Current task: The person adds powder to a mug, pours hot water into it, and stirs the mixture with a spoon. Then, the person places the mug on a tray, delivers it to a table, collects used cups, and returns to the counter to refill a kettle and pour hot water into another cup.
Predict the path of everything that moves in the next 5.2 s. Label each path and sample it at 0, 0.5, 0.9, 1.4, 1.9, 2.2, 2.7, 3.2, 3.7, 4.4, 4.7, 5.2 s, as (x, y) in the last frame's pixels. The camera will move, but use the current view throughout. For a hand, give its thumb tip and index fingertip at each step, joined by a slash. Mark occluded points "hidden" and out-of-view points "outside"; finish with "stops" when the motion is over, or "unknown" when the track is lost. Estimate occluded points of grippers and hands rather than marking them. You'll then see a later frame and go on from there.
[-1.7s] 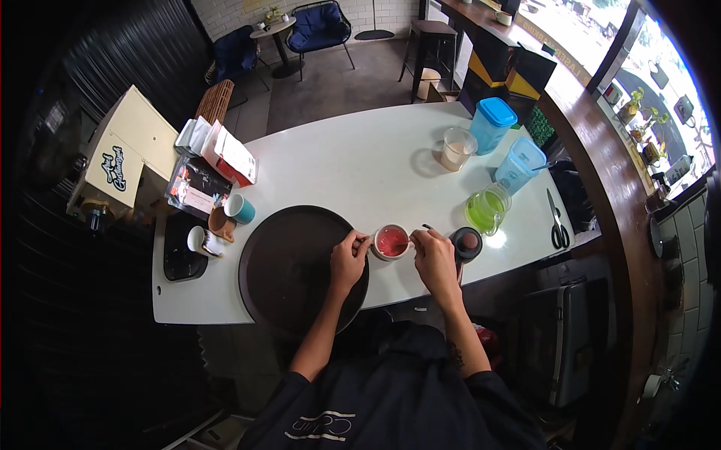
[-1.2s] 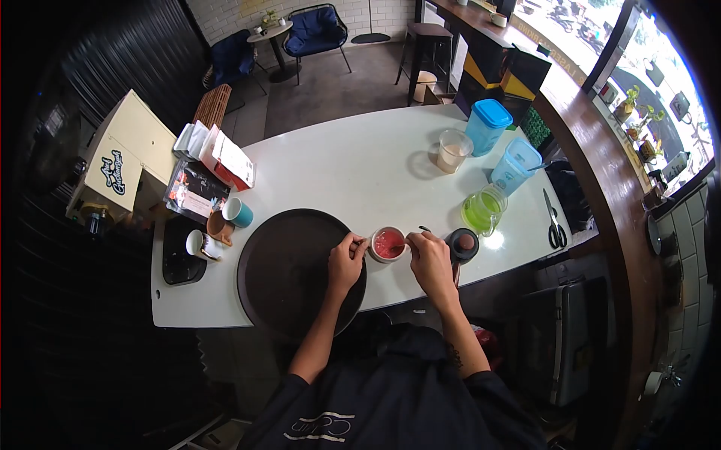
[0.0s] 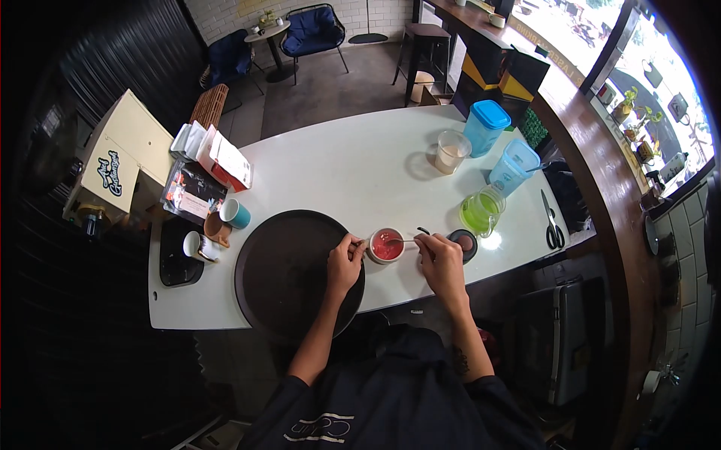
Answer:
white mug with gold handle (red drink): (385, 246) (386, 246) (385, 246) (386, 246) (386, 246) (386, 246) (383, 248) (380, 247) (325, 247) (296, 273) (299, 271) (297, 283)
metal spoon: (402, 241) (451, 223) (515, 216) (496, 209) (491, 212) (485, 209) (485, 209) hidden hidden hidden hidden hidden
round dark serving tray: (299, 277) (299, 277) (299, 277) (299, 277) (299, 277) (299, 277) (299, 277) (299, 277) (298, 279) (305, 282) (307, 282) (307, 291)
left hand: (365, 242)/(360, 245) (365, 242)/(360, 245) (365, 243)/(360, 245) (365, 243)/(360, 245) (364, 243)/(360, 244) (364, 244)/(360, 244) (308, 265)/(301, 258) (256, 329)/(248, 328) (263, 326)/(262, 328) (264, 327)/(270, 325) (262, 324)/(272, 329) (262, 333)/(265, 339)
right hand: (419, 242)/(418, 238) (489, 230)/(479, 230) (541, 223)/(531, 223) (515, 209)/(511, 212) (512, 215)/(508, 216) (495, 241)/(490, 241) (380, 271)/(395, 225) (369, 261)/(377, 232) (317, 269)/(313, 232) (289, 295)/(279, 253) (330, 230)/(337, 209) (340, 240)/(341, 235)

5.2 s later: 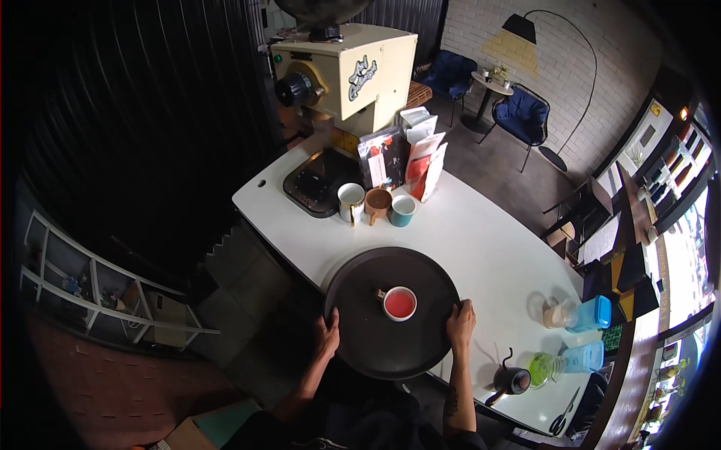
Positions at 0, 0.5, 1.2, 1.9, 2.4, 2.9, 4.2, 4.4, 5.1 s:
white mug with gold handle (red drink): (399, 304) (301, 304) (196, 252) (196, 169) (219, 129) (271, 102) (404, 73) (422, 73) (465, 67)
round dark serving tray: (392, 313) (305, 311) (201, 262) (200, 179) (221, 139) (273, 110) (401, 81) (419, 81) (462, 73)
left hand: (335, 309)/(324, 312) (237, 313)/(238, 317) (153, 269)/(158, 273) (164, 169)/(165, 177) (201, 121)/(199, 130) (257, 93)/(255, 99) (390, 65)/(388, 71) (406, 65)/(404, 71) (448, 57)/(444, 64)
right hand: (456, 306)/(460, 304) (370, 297)/(374, 297) (238, 229)/(246, 236) (230, 163)/(238, 169) (241, 133)/(238, 141) (291, 107)/(288, 113) (418, 77)/(413, 79) (439, 77)/(435, 79) (482, 71)/(481, 74)

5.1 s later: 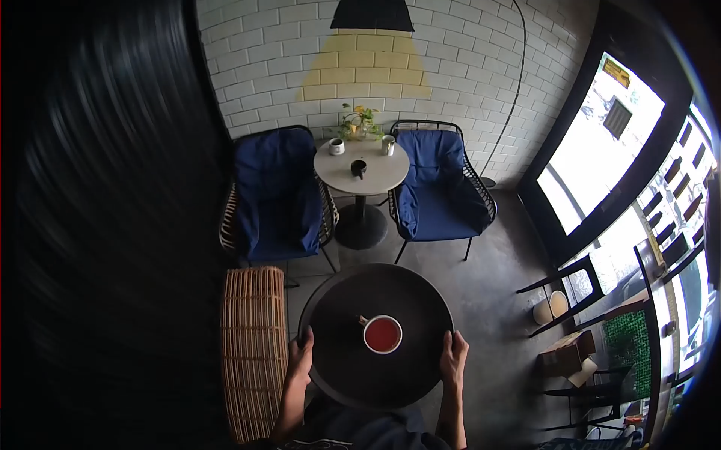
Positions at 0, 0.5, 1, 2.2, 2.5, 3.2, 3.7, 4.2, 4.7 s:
white mug with gold handle (red drink): (382, 334) (374, 220) (343, 173) (314, 166) (322, 162) (326, 160) (324, 142) (335, 131) (336, 151)
round dark serving tray: (376, 336) (373, 222) (343, 174) (315, 164) (322, 160) (326, 159) (325, 165) (314, 179) (314, 183)
white mug with white handle: (337, 146) (337, 146) (337, 146) (337, 147) (352, 147) (347, 115) stops
left hand: (307, 327)/(309, 333) (317, 219)/(319, 237) (299, 191)/(301, 205) (288, 170)/(291, 183) (295, 165)/(298, 177) (298, 167)/(304, 177) (299, 174)/(306, 185) (293, 188)/(300, 199) (294, 192)/(300, 205)
right hand: (448, 328)/(450, 344) (426, 210)/(430, 222) (380, 151)/(380, 158) (334, 154)/(338, 142) (350, 155)/(354, 142) (330, 128)/(324, 119) (329, 146)/(318, 136) (335, 136)/(332, 126) (335, 156)/(333, 145)

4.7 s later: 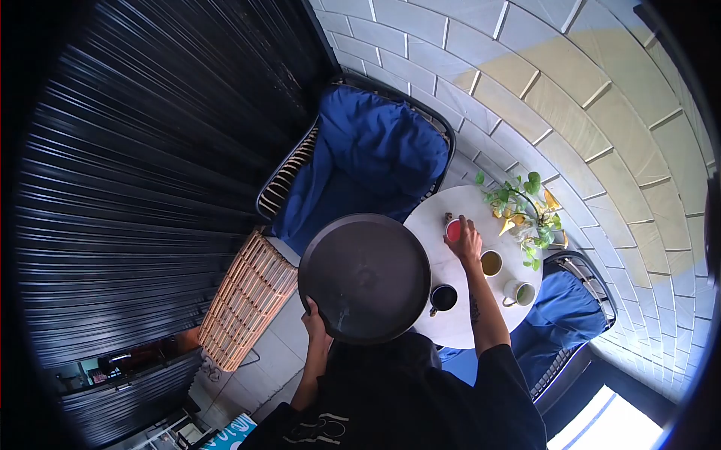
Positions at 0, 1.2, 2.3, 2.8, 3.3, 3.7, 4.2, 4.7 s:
round dark serving tray: (364, 278) (389, 283) (423, 449) outside outside outside outside outside
white mug with white handle: (490, 263) (490, 302) outside outside outside outside outside outside
left hand: (308, 296)/(318, 299) (326, 288)/(337, 288) (420, 427)/(419, 414) outside outside outside outside outside
right hand: (444, 239)/(461, 215) (478, 307)/(505, 278) outside outside outside outside outside outside

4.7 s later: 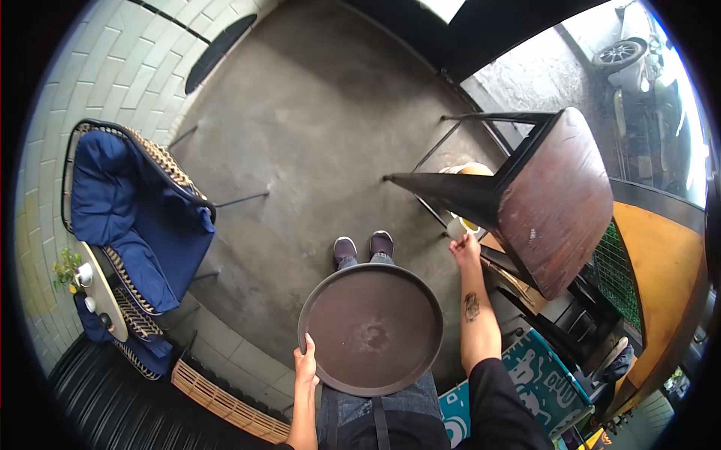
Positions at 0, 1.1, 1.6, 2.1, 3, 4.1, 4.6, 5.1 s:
round dark serving tray: (371, 330) (382, 336) (376, 327) (370, 321) outside outside outside outside
white mug with white handle: (462, 227) (481, 229) (484, 226) (470, 306) outside outside outside outside
left hand: (306, 335)/(308, 337) (323, 340)/(323, 342) (316, 336)/(320, 336) (302, 326)/(300, 320) outside/(434, 438) outside outside outside
right hand: (470, 229)/(465, 238) (500, 219)/(492, 224) (496, 223)/(489, 231) (476, 324)/(467, 338) outside outside outside outside

